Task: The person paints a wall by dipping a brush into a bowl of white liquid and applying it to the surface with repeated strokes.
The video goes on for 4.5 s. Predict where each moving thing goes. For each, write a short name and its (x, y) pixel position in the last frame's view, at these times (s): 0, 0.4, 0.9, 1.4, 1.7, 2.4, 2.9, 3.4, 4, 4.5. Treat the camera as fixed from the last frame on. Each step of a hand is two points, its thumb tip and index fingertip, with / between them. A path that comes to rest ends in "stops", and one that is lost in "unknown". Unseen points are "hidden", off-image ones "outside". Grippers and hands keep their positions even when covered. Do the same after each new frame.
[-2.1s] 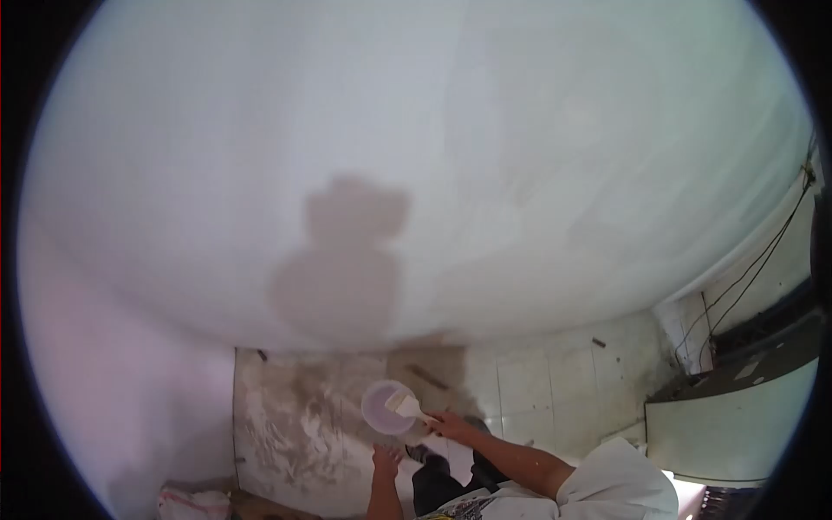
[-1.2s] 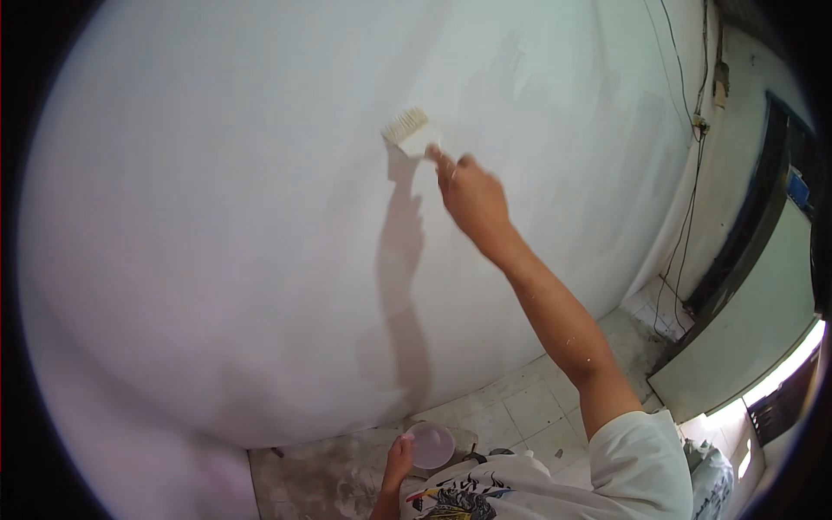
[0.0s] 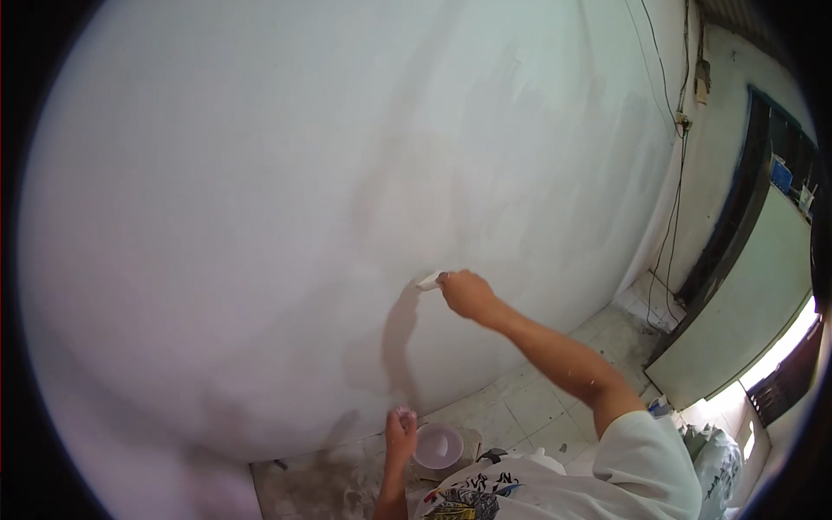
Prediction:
wide white paintbrush: (430, 281) (406, 4) (402, 91) (448, 249) (457, 49) (488, 60) (458, 382) (445, 436) (438, 441) (445, 454)
left hand: (412, 416)/(406, 411) (430, 392)/(430, 393) (372, 355)/(372, 355) (342, 315)/(322, 293) (350, 307)/(317, 281) (363, 297)/(320, 278) (369, 292)/(324, 273) (392, 414)/(379, 398) (410, 496)/(403, 494) (395, 487)/(388, 484)
right hand: (441, 272)/(438, 269) (430, 17)/(431, 22) (433, 90)/(433, 96) (457, 251)/(457, 248) (479, 55)/(481, 51) (508, 79)/(507, 77) (465, 389)/(468, 384) (451, 444)/(453, 440) (442, 447)/(445, 444) (449, 463)/(453, 455)

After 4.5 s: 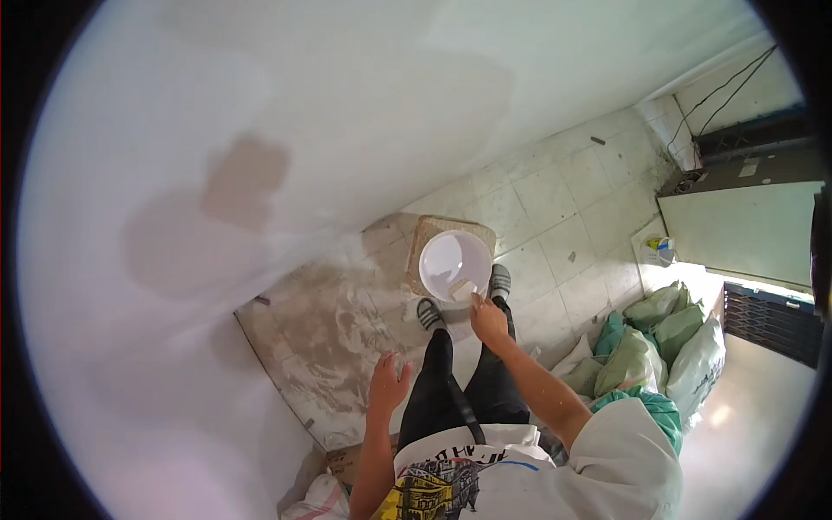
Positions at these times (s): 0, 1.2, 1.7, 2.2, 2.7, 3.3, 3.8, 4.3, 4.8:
wide white paintbrush: (465, 292) (484, 300) (481, 294) hidden hidden hidden hidden hidden hidden
left hand: (408, 365)/(395, 355) (418, 244)/(413, 250) (391, 414)/(369, 399) (314, 462)/(291, 429) (330, 446)/(321, 419) (329, 458)/(319, 428) (315, 458)/(306, 427) (320, 456)/(310, 424) (330, 442)/(323, 412)
right hand: (472, 307)/(476, 293) (492, 320)/(494, 304) (492, 313)/(494, 296) unknown

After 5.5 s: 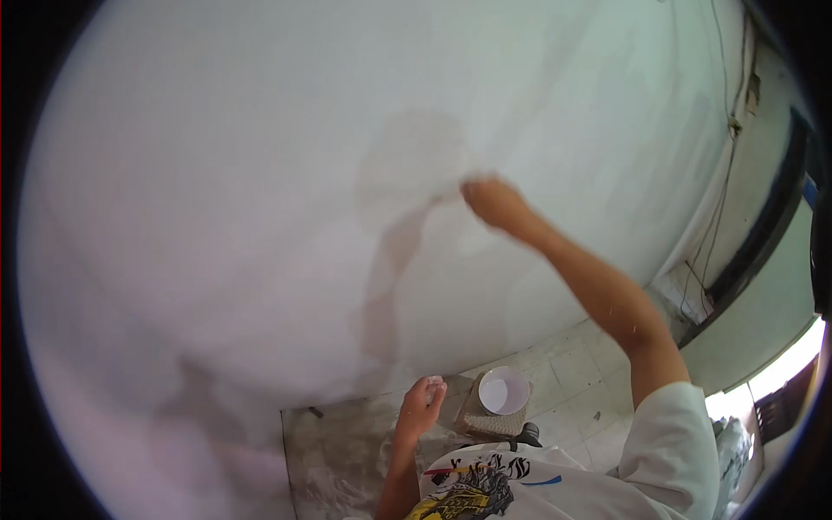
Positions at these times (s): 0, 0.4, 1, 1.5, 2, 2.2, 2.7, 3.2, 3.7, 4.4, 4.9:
wide white paintbrush: (449, 196) (470, 161) (479, 128) (475, 71) (487, 290) (485, 214) (484, 297) (511, 380) (499, 390) (512, 394) (519, 399)
left hand: (444, 387)/(440, 382) (454, 386)/(451, 382) (461, 390)/(457, 386) (451, 397)/(448, 395) (445, 409)/(441, 407) (444, 410)/(440, 408) (457, 409)/(450, 408) (479, 422)/(471, 408) (492, 420)/(484, 399) (488, 424)/(486, 405) (489, 423)/(487, 405)
right hand: (468, 191)/(470, 188) (481, 197)/(484, 179) (486, 168)/(489, 147) (498, 84)/(499, 79) (492, 303)/(492, 297) (499, 218)/(497, 208) (491, 314)/(495, 304) (517, 388)/(521, 384) (503, 395)/(506, 393) (517, 410)/(520, 403) (522, 420)/(528, 412)

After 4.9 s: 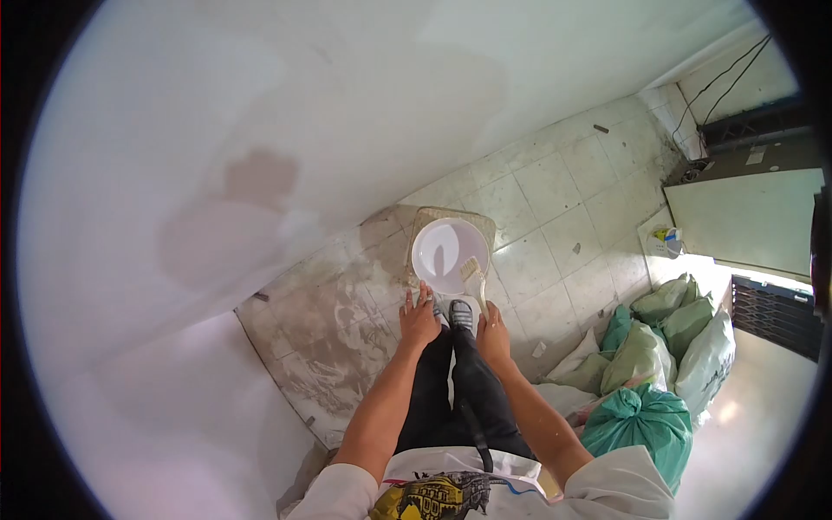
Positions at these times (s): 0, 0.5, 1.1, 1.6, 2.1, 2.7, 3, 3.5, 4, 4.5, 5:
wide white paintbrush: (474, 281) (487, 290) (354, 204) (241, 107) (325, 198) (315, 199) hidden hidden (246, 152) (196, 144) hidden
left hand: (435, 318)/(428, 287) (438, 322)/(428, 298) (332, 409)/(322, 390) (273, 396)/(270, 379) (256, 374)/(255, 356) (255, 380)/(256, 363) (261, 373)/(263, 355) (262, 371)/(264, 352) (256, 365)/(260, 345) stops
right hand: (481, 317)/(489, 303) (493, 322)/(498, 313) (383, 242)/(387, 243) (257, 140)/(281, 154) (331, 206)/(342, 218) (319, 195)/(334, 207) unknown

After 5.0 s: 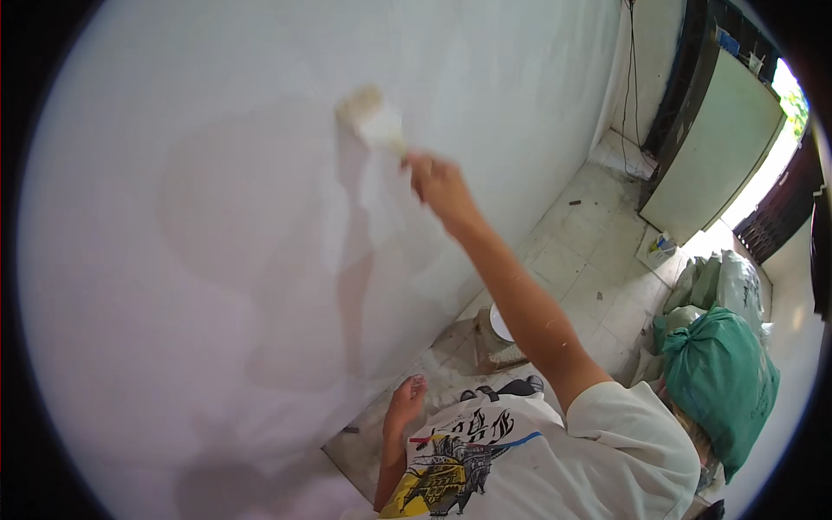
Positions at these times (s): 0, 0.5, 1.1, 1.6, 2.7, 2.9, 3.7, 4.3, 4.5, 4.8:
wide white paintbrush: (378, 125) (391, 172) (409, 237) (421, 275) (429, 275) (444, 272) (433, 140) (520, 315) (510, 314) (509, 315)
left hand: (425, 385)/(422, 379) (407, 388)/(404, 385) (408, 372)/(405, 368) (405, 379)/(403, 374) (412, 389)/(410, 386) (404, 399)/(401, 395) (433, 393)/(430, 390) (486, 370)/(480, 359) (507, 354)/(497, 334) (516, 350)/(504, 329)
right hand: (412, 155)/(407, 175) (426, 198)/(423, 221) (425, 241)/(427, 248) (434, 283)/(435, 296) (437, 280)/(445, 289) (453, 281)/(456, 296) (458, 170)/(453, 193) (527, 320)/(530, 323) (517, 316)/(520, 320) (517, 317)/(520, 322)

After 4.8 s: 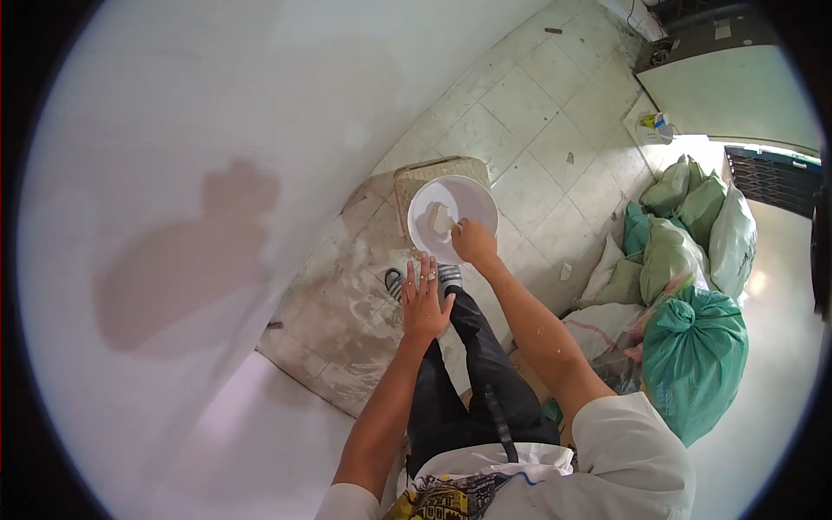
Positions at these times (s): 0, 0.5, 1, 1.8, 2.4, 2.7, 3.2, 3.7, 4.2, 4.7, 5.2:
wide white paintbrush: (442, 220) (442, 223) (470, 243) (263, 144) (234, 160) hidden (159, 196) hidden hidden hidden hidden
left hand: (452, 296)/(431, 260) (450, 294)/(435, 258) (443, 292)/(432, 257) (361, 434)/(341, 423) (337, 413)/(325, 401) (323, 405)/(314, 392) (315, 393)/(309, 381) (317, 393)/(310, 379) (319, 393)/(313, 377) (317, 390)/(312, 377) (309, 392)/(304, 379)
right hand: (455, 227)/(460, 231) (453, 236)/(460, 236) (490, 269)/(492, 263) (295, 163)/(313, 160) (268, 173)/(292, 176) unknown

